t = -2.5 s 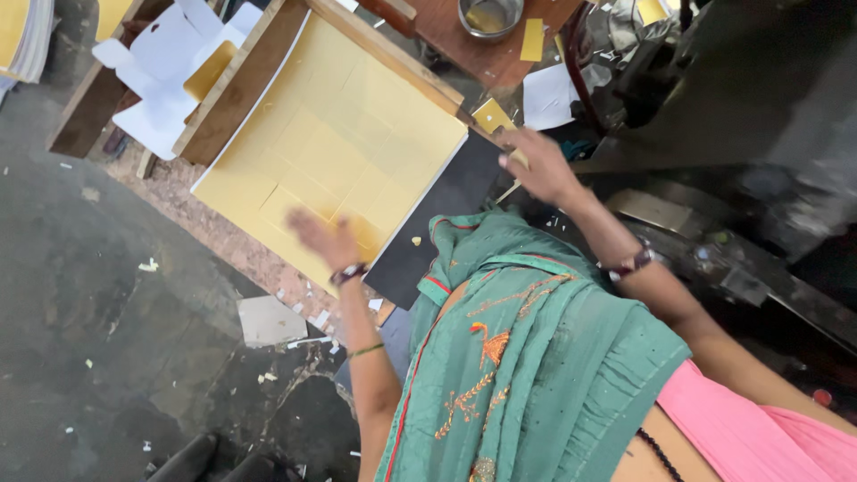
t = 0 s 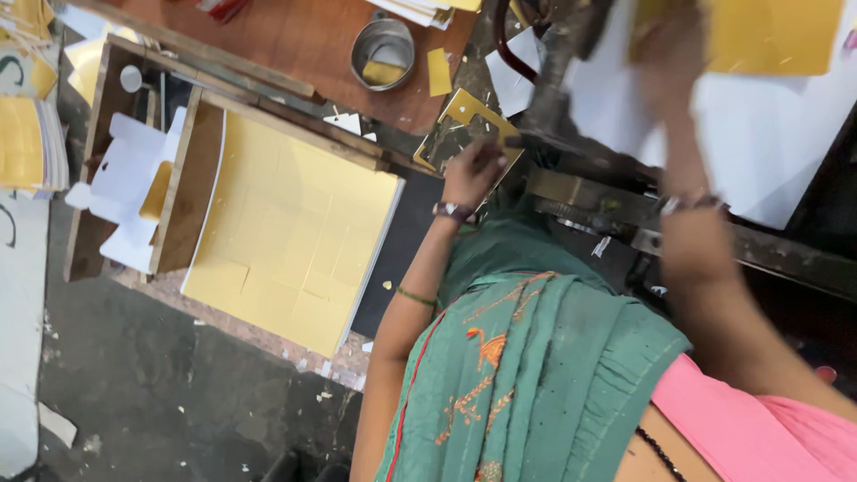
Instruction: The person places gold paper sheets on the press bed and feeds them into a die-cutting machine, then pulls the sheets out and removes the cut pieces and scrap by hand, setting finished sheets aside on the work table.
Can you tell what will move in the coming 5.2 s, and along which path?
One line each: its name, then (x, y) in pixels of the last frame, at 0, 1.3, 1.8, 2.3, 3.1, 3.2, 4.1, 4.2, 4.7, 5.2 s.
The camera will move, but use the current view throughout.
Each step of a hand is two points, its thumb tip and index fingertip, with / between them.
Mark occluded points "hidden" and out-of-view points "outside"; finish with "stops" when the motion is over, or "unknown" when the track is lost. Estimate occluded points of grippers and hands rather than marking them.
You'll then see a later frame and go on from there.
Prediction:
gold paper sheet: (737, 29) (304, 242) (287, 242) (287, 242) hidden hidden hidden hidden hidden hidden
gold paper sheet: hidden hidden hidden hidden (292, 256) (299, 246) (312, 251) (312, 251) (315, 243) (292, 268)
left hand: (503, 160)/(492, 134) (291, 296)/(261, 306) (319, 234)/(297, 225) (515, 131)/(491, 101) (318, 330)/(308, 328) (326, 315)/(319, 313) (350, 308)/(321, 315) (350, 309)/(322, 315) (352, 306)/(326, 312) (335, 311)/(292, 320)
right hand: (619, 46)/(644, 9) (469, 211)/(459, 190) unknown

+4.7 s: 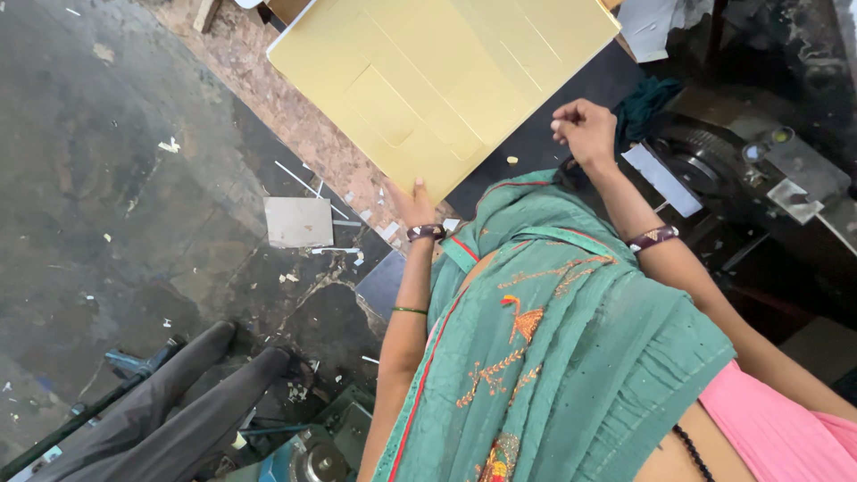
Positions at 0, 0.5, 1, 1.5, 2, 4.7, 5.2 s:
gold paper sheet: hidden hidden hidden hidden hidden (496, 60) (430, 81)
left hand: (418, 176)/(381, 172) (410, 170)/(362, 158) (374, 151)/(330, 144) (666, 136)/(676, 105) (741, 85)/(735, 55) (407, 149)/(383, 136) (376, 150)/(350, 144)
right hand: (555, 119)/(556, 113) (587, 126)/(577, 134) (655, 137)/(663, 123) unknown

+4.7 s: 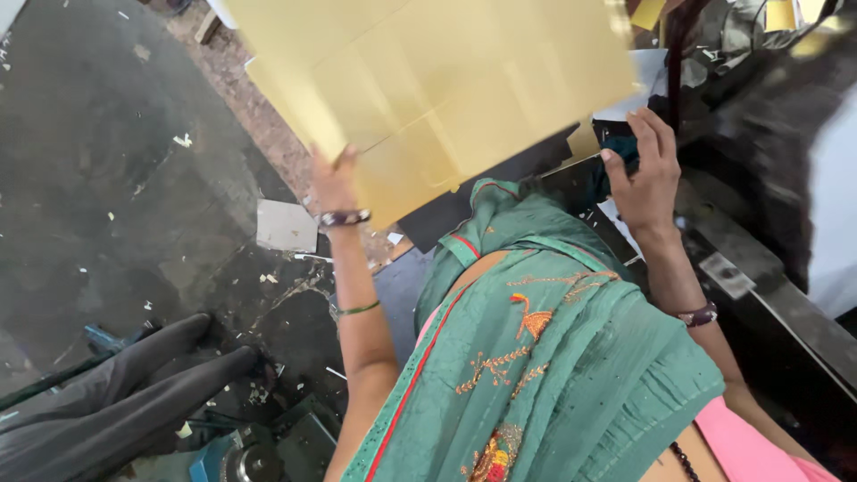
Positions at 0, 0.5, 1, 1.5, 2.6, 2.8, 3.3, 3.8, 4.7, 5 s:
gold paper sheet: (435, 80) (391, 96) (395, 104) (396, 92) (397, 78) (397, 78) (397, 78) (397, 78) hidden hidden
gold paper sheet: hidden hidden hidden hidden hidden hidden hidden outside (392, 102) (393, 97)
left hand: (357, 149)/(337, 135) (341, 151)/(319, 143) (334, 157)/(308, 154) (356, 170)/(330, 162) (413, 171)/(394, 146) (415, 154)/(397, 128) (562, 169)/(572, 138) (626, 144)/(630, 119) (342, 157)/(325, 145) (336, 152)/(309, 143)
right hand: (606, 154)/(628, 116) (550, 171)/(560, 138) (537, 134)/(551, 102) (516, 100)/(538, 53) (574, 161)/(573, 162) (641, 148)/(627, 156) outside outside (537, 166)/(542, 133) (560, 164)/(565, 138)

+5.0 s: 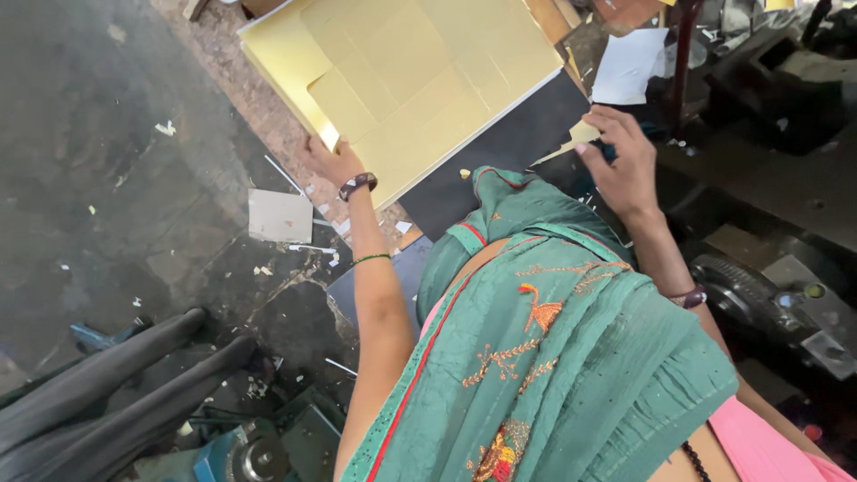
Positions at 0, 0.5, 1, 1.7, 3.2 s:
gold paper sheet: (402, 78) (422, 46) (422, 46) hidden hidden
gold paper sheet: hidden hidden outside (451, 70) (417, 48)
left hand: (340, 138)/(312, 128) (436, 86)/(416, 61) (649, 104)/(655, 78) (355, 156)/(337, 143) (632, 91)/(637, 69)
right hand: (582, 146)/(588, 119) outside outside (574, 147)/(583, 114) unknown

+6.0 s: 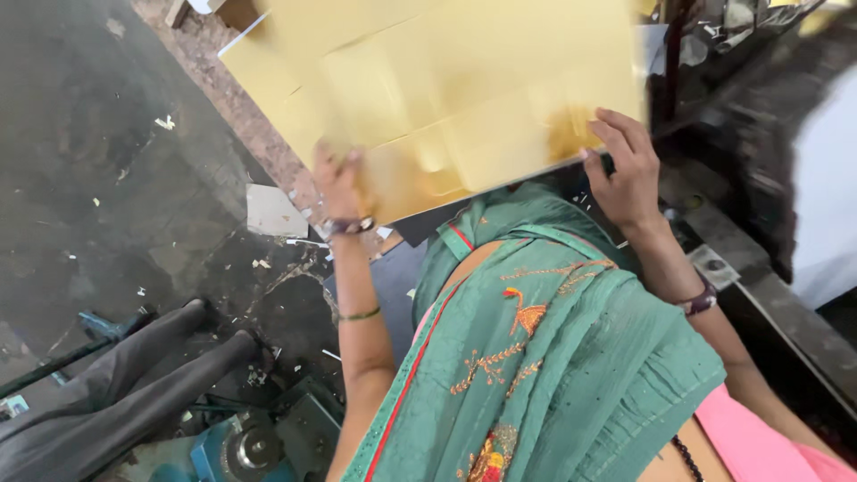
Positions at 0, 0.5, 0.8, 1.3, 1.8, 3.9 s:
gold paper sheet: (462, 91) (380, 91) (382, 86) (389, 57) (385, 69) (435, 65)
left hand: (356, 159)/(338, 143) (329, 158)/(307, 154) (328, 152)/(295, 146) (321, 146)/(298, 139) (320, 154)/(306, 152) (698, 92)/(690, 58)
right hand: (585, 150)/(590, 123) (494, 124)/(499, 109) (504, 124)/(508, 114) (513, 124)/(518, 96) (517, 144)/(512, 105) outside

